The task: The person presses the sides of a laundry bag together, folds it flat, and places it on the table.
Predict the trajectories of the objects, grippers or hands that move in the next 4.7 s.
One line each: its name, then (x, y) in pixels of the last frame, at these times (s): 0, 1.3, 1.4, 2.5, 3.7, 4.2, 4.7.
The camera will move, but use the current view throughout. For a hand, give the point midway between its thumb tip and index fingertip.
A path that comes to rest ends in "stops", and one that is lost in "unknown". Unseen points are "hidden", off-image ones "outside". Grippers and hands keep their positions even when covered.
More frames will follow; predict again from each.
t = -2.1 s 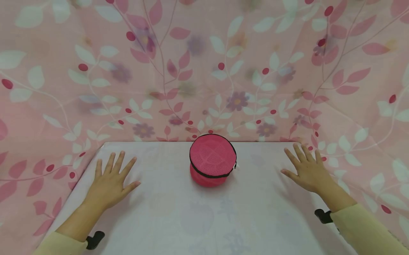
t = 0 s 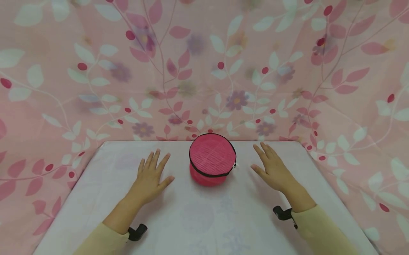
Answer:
left hand: (170, 167) (193, 157) (193, 157) (200, 155) stops
right hand: (252, 156) (229, 154) (229, 154) (222, 149) stops

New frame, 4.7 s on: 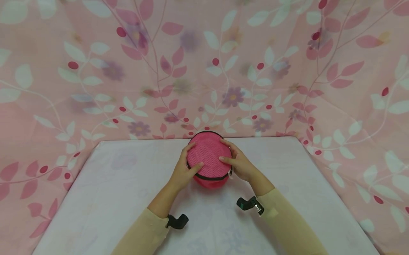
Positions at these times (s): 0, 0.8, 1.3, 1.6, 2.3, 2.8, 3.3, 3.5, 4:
left hand: (198, 153) (198, 155) (197, 155) (201, 161) (200, 163) (199, 163) (198, 161) (198, 160) (197, 157)

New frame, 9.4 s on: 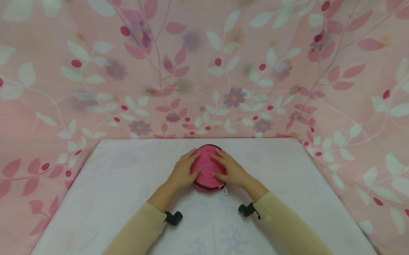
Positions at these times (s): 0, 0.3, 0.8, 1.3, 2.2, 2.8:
left hand: (199, 162) (204, 167) (205, 171) (205, 174) (205, 176) unknown
right hand: (210, 166) (210, 167) (211, 170) (211, 173) (211, 175) unknown

